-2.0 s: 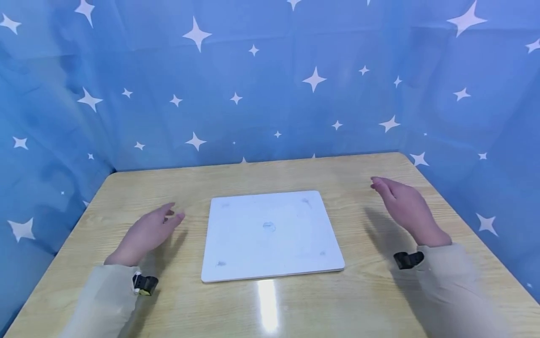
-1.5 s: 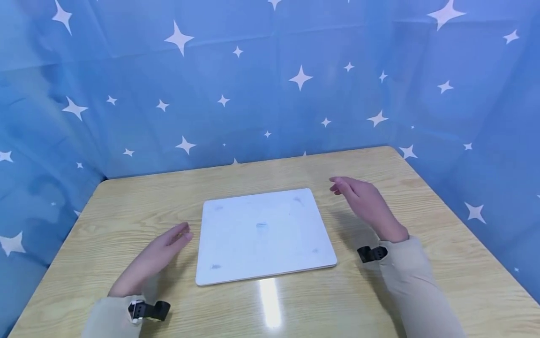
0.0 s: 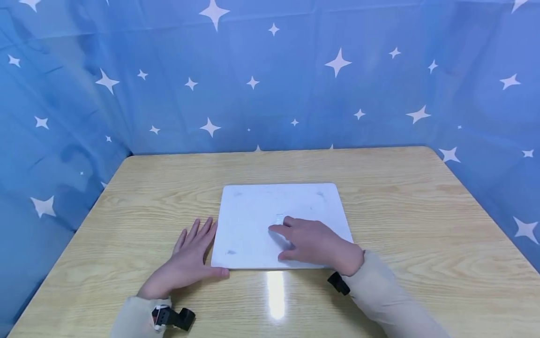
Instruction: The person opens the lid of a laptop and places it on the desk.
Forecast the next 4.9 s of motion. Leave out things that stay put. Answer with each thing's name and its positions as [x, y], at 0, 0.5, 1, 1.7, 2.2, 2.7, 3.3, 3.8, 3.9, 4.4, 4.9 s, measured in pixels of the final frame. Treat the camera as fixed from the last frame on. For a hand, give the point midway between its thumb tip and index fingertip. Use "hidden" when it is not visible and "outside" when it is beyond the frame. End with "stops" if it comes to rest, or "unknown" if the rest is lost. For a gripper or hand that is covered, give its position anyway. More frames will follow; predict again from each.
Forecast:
right hand: [282, 246] [265, 256] [269, 260] [268, 255] [267, 256] [271, 257] [285, 261] [284, 259] stops

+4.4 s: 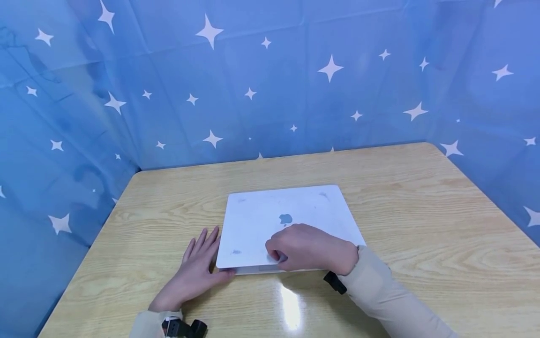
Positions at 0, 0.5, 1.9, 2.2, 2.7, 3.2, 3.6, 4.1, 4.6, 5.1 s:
right hand: [290, 260] [291, 258] [288, 250] [289, 249] [287, 246] [286, 244] [289, 234] [286, 229] [290, 217] [287, 210]

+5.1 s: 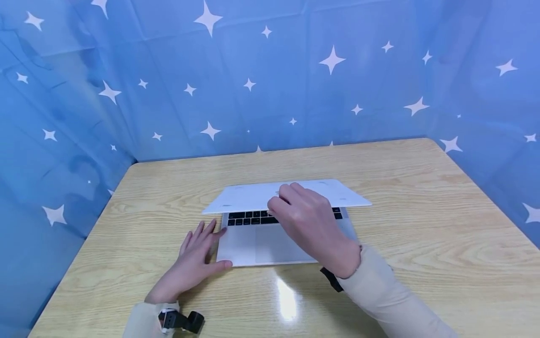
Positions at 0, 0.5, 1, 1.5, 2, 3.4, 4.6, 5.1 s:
silver laptop: [284, 216] [285, 215] [285, 214] [284, 212] [282, 208] [282, 202] [281, 193] [280, 192]
right hand: [286, 207] [285, 202] [293, 194] [293, 185] [290, 172] [280, 153] [273, 133] [276, 130]

